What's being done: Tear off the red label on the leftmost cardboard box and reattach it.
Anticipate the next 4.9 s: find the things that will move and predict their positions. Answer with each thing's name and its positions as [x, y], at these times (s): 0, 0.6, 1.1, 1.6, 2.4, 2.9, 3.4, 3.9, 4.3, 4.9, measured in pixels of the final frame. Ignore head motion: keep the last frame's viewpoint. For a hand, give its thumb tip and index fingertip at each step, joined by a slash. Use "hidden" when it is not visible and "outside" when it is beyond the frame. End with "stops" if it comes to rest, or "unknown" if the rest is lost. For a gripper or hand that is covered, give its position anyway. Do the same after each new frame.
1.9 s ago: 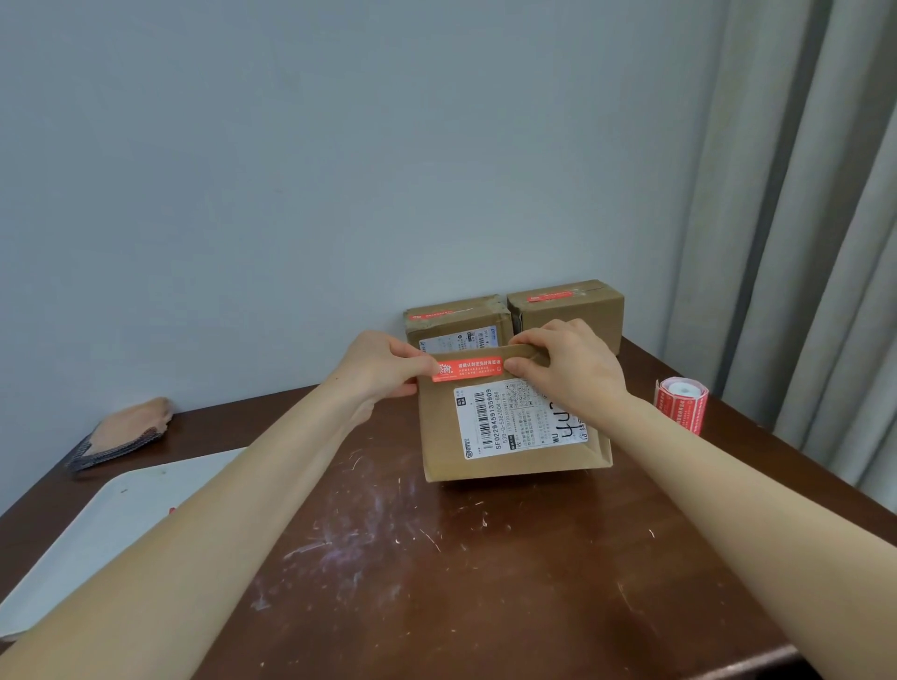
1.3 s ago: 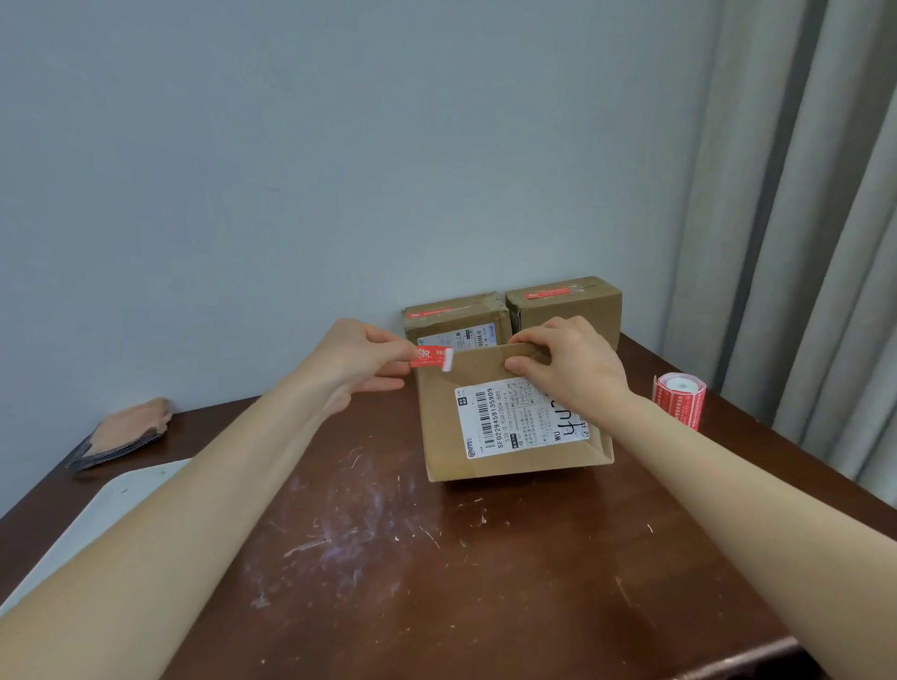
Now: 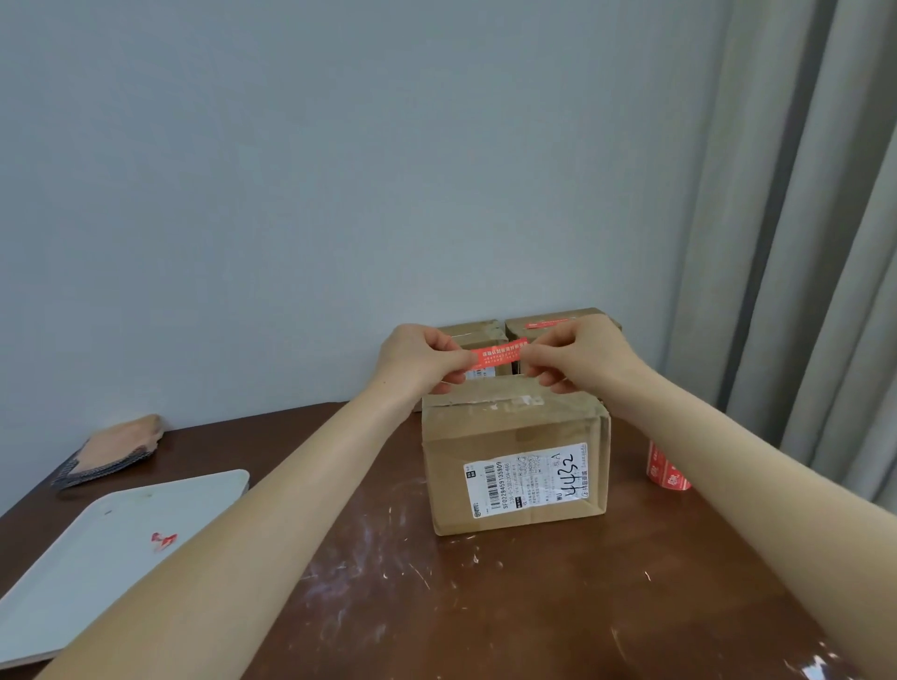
red sticker label: [498, 355] [477, 385] [472, 391] [472, 398] [473, 404] [477, 401] stops
left hand: [477, 356]/[465, 358] [455, 380]/[450, 382] [454, 383]/[451, 387] [454, 388]/[448, 392] [456, 399]/[448, 401] [436, 390]/[445, 372] [474, 411]/[460, 388] [483, 437]/[472, 394] [480, 435]/[457, 389] [490, 450]/[479, 391]
right hand: [517, 351]/[525, 364] [507, 389]/[514, 398] [499, 387]/[513, 397] [500, 392]/[516, 399] [499, 399]/[516, 405] [525, 373]/[504, 379] [511, 395]/[492, 391] [501, 404]/[478, 397] [511, 396]/[492, 394] [500, 400]/[487, 397]

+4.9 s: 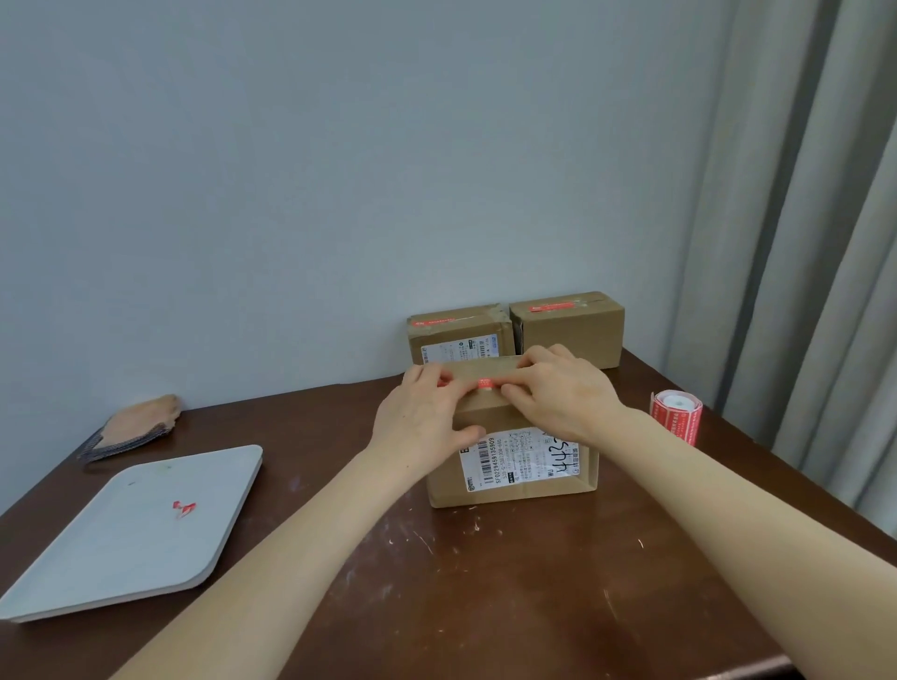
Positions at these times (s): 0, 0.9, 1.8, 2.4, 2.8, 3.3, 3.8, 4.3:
cardboard box with shipping label: [510, 432] [510, 430] [510, 431] [509, 429] [510, 430] [510, 430] [507, 428] [507, 393]
left hand: [491, 423]/[480, 368] [486, 423]/[446, 371] [466, 417]/[446, 369] [467, 417]/[438, 358] [473, 421]/[449, 362] [466, 419]/[450, 364] [448, 428]/[410, 357] [437, 397]/[427, 368]
right hand: [500, 376]/[488, 375] [501, 374]/[495, 369] [499, 378]/[496, 381] [495, 376]/[498, 355] [486, 380]/[491, 369] [498, 382]/[497, 380] [520, 393]/[552, 307] [567, 377]/[585, 338]

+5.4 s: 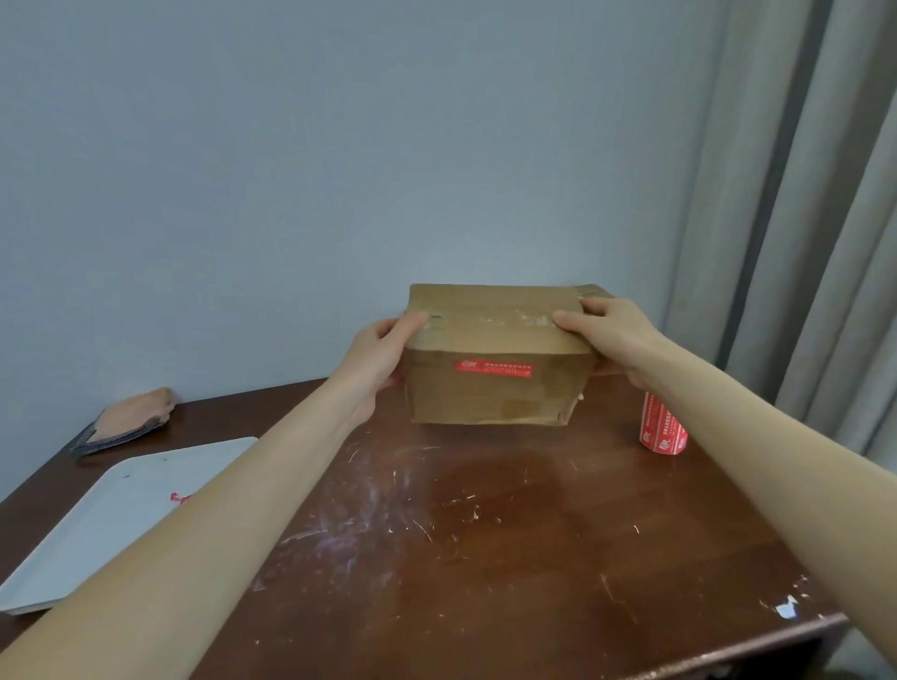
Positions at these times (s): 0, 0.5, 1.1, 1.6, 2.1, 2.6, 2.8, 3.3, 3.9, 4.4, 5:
cardboard box with shipping label: [498, 355] [502, 397] [502, 395] [499, 388] stops
red sticker label: [493, 369] [497, 378] [496, 363] [493, 352] stops
left hand: [425, 313]/[425, 323] [447, 354]/[439, 347] [465, 350]/[436, 330] [461, 334]/[436, 331] [455, 349]/[446, 320] [459, 339]/[457, 331] [459, 337]/[457, 329] [455, 334]/[456, 337] stops
right hand: [552, 315]/[551, 310] [544, 324]/[548, 336] [510, 352]/[531, 332] [507, 335]/[522, 331] [515, 338]/[523, 328] [518, 340]/[528, 326] [524, 336]/[527, 327] stops

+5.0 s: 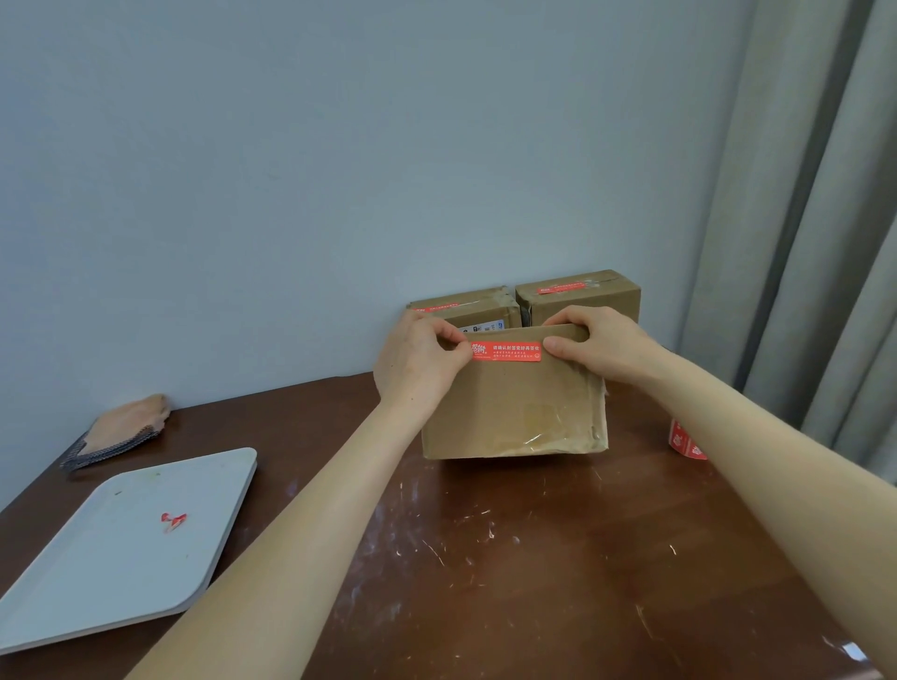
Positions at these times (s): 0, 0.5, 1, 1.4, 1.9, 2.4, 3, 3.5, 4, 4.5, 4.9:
left hand: [467, 336]/[468, 341] [464, 339]/[459, 333] [469, 336]/[467, 339] [469, 338]/[466, 345] [466, 343]/[469, 334] [470, 341]/[469, 347] [470, 342]/[470, 351] [471, 342]/[471, 353] [472, 344]/[472, 355] stops

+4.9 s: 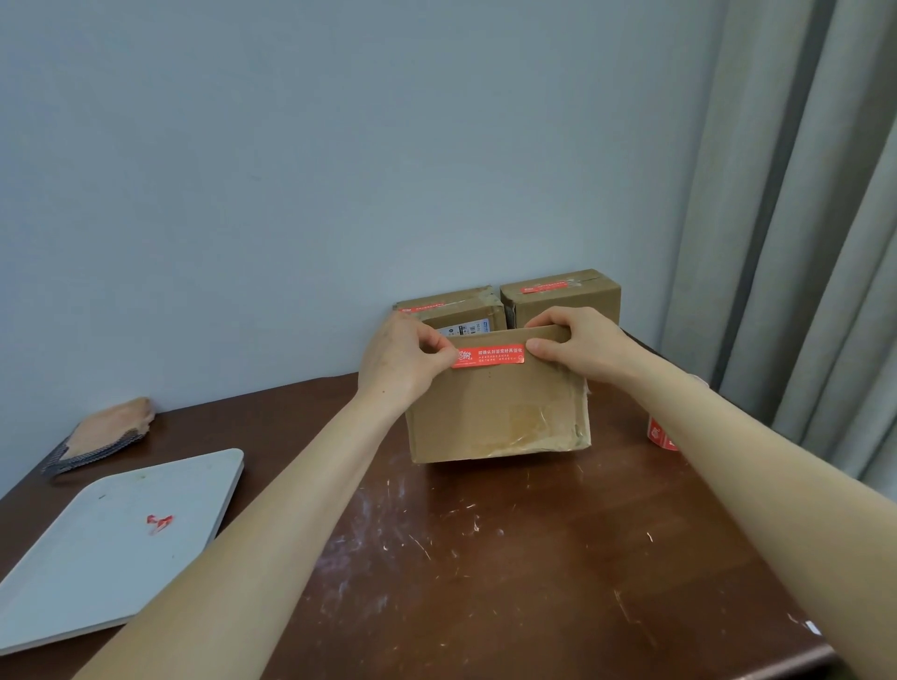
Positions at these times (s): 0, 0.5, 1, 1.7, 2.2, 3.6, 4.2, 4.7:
cardboard box with shipping label: [499, 395] [498, 401] [498, 413] stops
red sticker label: [488, 356] [479, 348] [467, 343] [485, 331] [492, 358] stops
left hand: [456, 344]/[456, 357] [445, 343]/[445, 350] [429, 342]/[432, 349] [457, 326]/[454, 334] [462, 352]/[447, 360] [494, 370]/[491, 347] [491, 398]/[475, 355] [485, 401]/[460, 357]
right hand: [524, 338]/[521, 327] [525, 348]/[523, 334] [528, 409]/[534, 376] [518, 331]/[521, 341] [533, 355]/[546, 360] [515, 352]/[482, 347] [530, 354]/[503, 357] [537, 348]/[511, 356]

